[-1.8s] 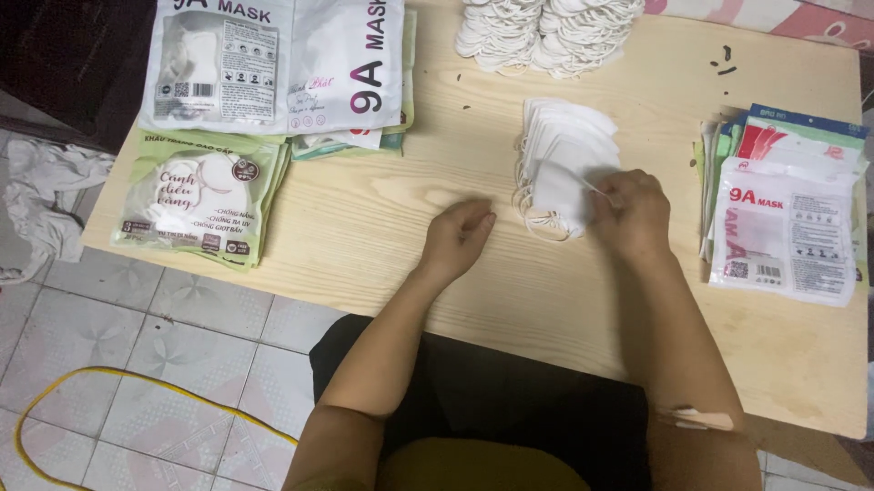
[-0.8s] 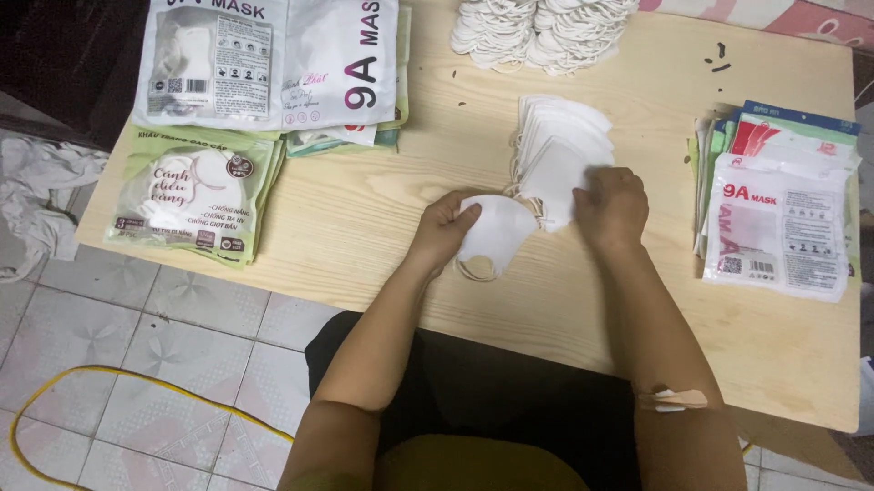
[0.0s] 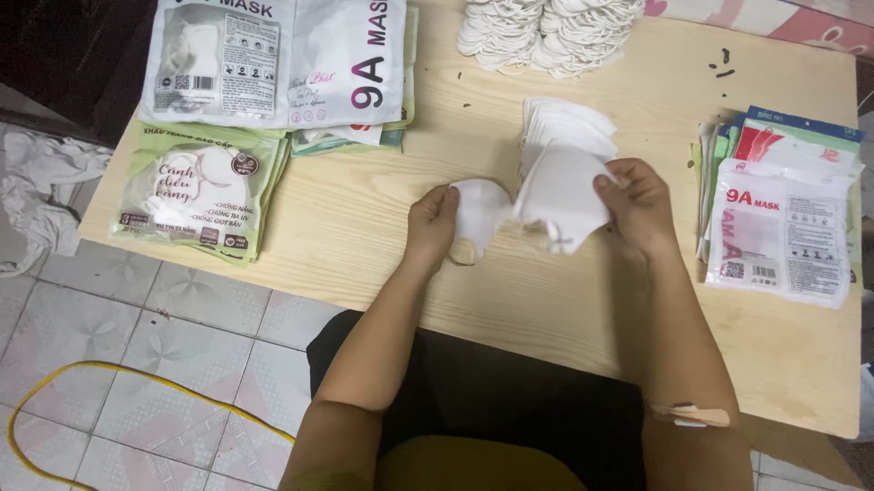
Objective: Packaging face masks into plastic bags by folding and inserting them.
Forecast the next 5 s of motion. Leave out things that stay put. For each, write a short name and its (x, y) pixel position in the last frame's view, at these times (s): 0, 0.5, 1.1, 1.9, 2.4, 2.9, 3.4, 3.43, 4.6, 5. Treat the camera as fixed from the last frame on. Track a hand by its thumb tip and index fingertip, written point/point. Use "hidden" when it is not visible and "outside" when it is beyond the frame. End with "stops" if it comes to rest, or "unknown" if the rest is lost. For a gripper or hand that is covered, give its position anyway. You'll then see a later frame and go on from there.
bunch of white folded face masks: (479, 213) (510, 231) (492, 230) (509, 231) (491, 220) (511, 241) (510, 230) (509, 230) (500, 247) (493, 246)
left hand: (453, 190)/(466, 187) (476, 197)/(491, 198) (475, 201)/(485, 195) (484, 204)/(494, 198) (468, 199)/(478, 193) (494, 208)/(503, 203) (483, 199)/(493, 195) (483, 200)/(492, 195) (478, 215)/(486, 208) (486, 217)/(495, 209)
right hand: (601, 177)/(606, 169) (546, 206)/(551, 197) (574, 190)/(581, 183) (567, 168)/(584, 150) (590, 184)/(594, 176) (513, 224)/(515, 216) (538, 125)/(566, 109) (536, 128)/(564, 113) (592, 195)/(605, 183) (561, 215)/(574, 201)

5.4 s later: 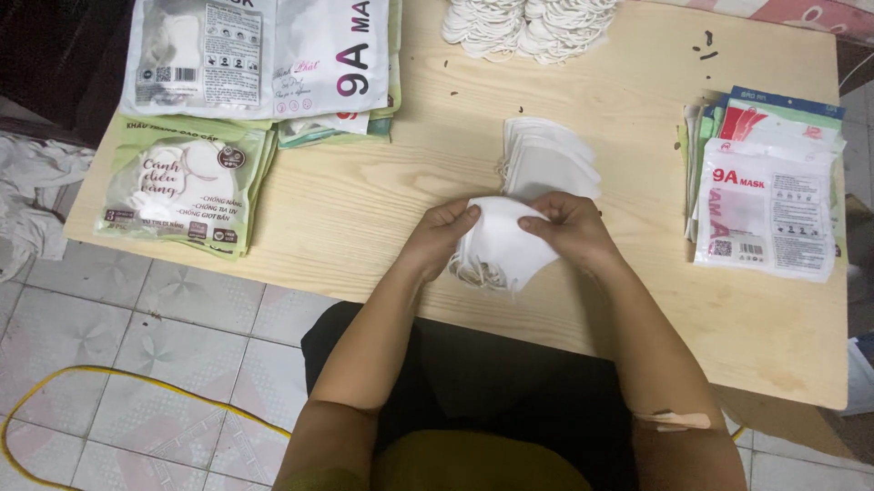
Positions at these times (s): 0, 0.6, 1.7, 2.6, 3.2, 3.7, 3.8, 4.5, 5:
left hand: (483, 208)/(493, 200) (486, 213)/(493, 205) (469, 197)/(481, 190) (470, 198)/(482, 194) (481, 207)/(490, 200) (479, 209)/(486, 201) (480, 208)/(487, 201) (472, 202)/(479, 196) (481, 201)/(488, 193)
right hand: (525, 220)/(531, 212) (558, 195)/(587, 158) (532, 207)/(540, 201) (529, 208)/(532, 205) (560, 181)/(578, 161) (566, 187)/(586, 166) (572, 182)/(587, 166) (575, 195)/(588, 182) (538, 210)/(544, 205)

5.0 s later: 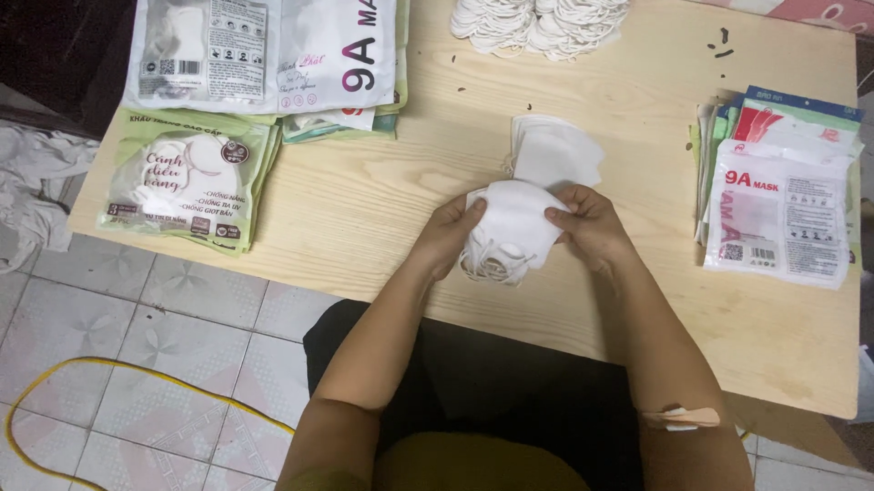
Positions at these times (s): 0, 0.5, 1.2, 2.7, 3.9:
bunch of white folded face masks: (512, 229) (491, 236) (513, 237) (500, 231) (518, 241)
left hand: (487, 199)/(494, 191) (481, 202)/(488, 191) (488, 211)/(492, 186) (475, 204)/(479, 193) (470, 194)/(475, 174)
right hand: (545, 209)/(552, 205) (563, 201)/(569, 193) (569, 187)/(601, 153) (548, 210)/(542, 195) (521, 250)/(527, 227)

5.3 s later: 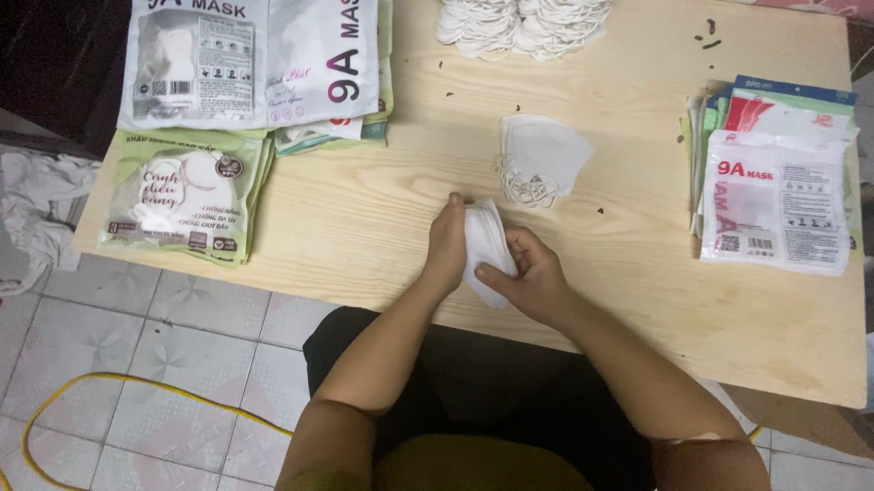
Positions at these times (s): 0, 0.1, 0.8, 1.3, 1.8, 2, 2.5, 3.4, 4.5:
left hand: (453, 193)/(474, 198) (457, 191)/(472, 197) (468, 194)/(491, 225) (464, 190)/(494, 207) (469, 185)/(501, 199) (467, 193)/(492, 205) (465, 187)/(493, 200) (466, 186)/(490, 198) (472, 195)/(489, 207)
right hand: (480, 270)/(487, 245) (490, 278)/(491, 245) (503, 265)/(497, 236) (511, 258)/(500, 239) (518, 250)/(510, 214) (502, 264)/(499, 232) (512, 256)/(501, 230) (503, 268)/(505, 227) (518, 249)/(516, 217)

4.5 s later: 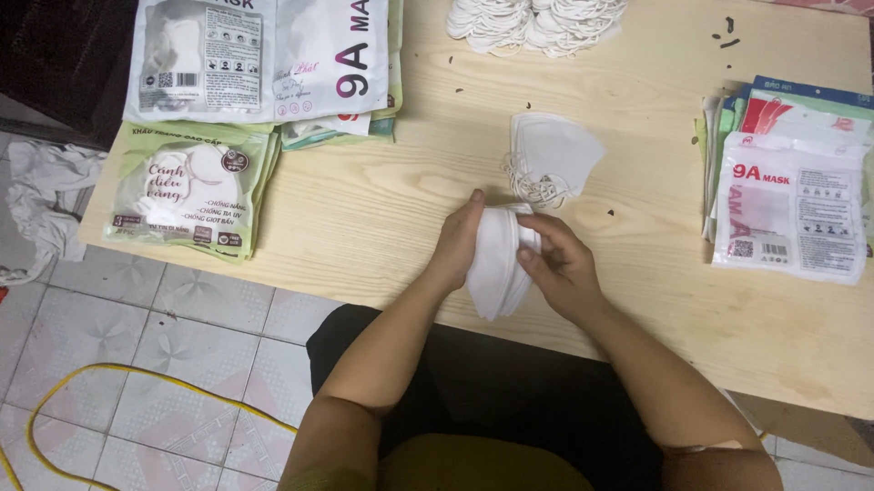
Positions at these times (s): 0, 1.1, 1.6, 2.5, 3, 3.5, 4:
bunch of white folded face masks: (498, 259) (500, 259) (498, 257) (493, 192) (406, 152) (374, 146) (422, 158)
white plastic bag with red 9A MASK lettering: (791, 206) (791, 206) (791, 206) (791, 206) (796, 211) (584, 214) (463, 229)
left hand: (478, 193)/(495, 206) (480, 189)/(503, 207) (480, 188)/(492, 203) (495, 204)/(481, 219) (415, 177)/(427, 164) (383, 173)/(396, 154) (420, 188)/(418, 213)
right hand: (524, 250)/(522, 217) (523, 250)/(519, 217) (520, 249)/(529, 197) (605, 213)/(618, 179) (720, 261)/(747, 219) (600, 266)/(596, 271) (547, 185)/(541, 160)

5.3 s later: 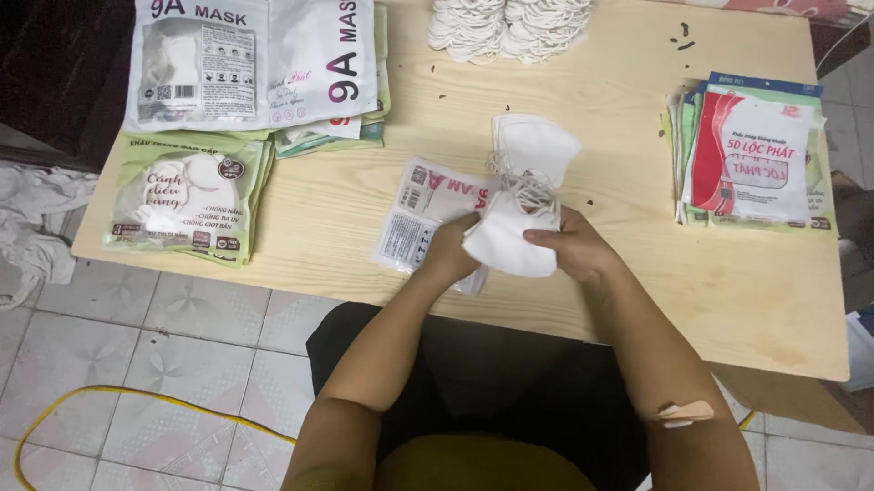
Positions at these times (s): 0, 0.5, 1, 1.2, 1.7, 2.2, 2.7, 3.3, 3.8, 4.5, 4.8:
bunch of white folded face masks: (515, 232) (510, 238) (507, 243) (502, 242) (459, 232) (451, 232) (447, 237) (422, 269) hidden hidden hidden
white plastic bag with red 9A MASK lettering: (430, 222) (426, 231) (437, 229) (435, 230) (447, 239) (453, 241) (447, 242) (422, 276) (474, 291) (453, 218) (398, 232)
left hand: (489, 244)/(484, 215) (474, 238)/(467, 199) (486, 242)/(484, 194) (479, 239)/(472, 190) (492, 252)/(496, 201) (479, 238)/(490, 231) (498, 327)/(491, 247) (450, 317)/(470, 288) (433, 260)/(438, 272) (454, 298)/(472, 275) (393, 277)/(401, 246)
right hand: (521, 237)/(521, 211) (517, 236)/(520, 212) (500, 243)/(504, 222) (506, 257)/(513, 204) (488, 250)/(492, 235) (530, 232)/(518, 218) (517, 227)/(512, 215) (520, 230)/(514, 212) (510, 259)/(508, 246) (478, 245)/(483, 227) (473, 246)/(456, 226)

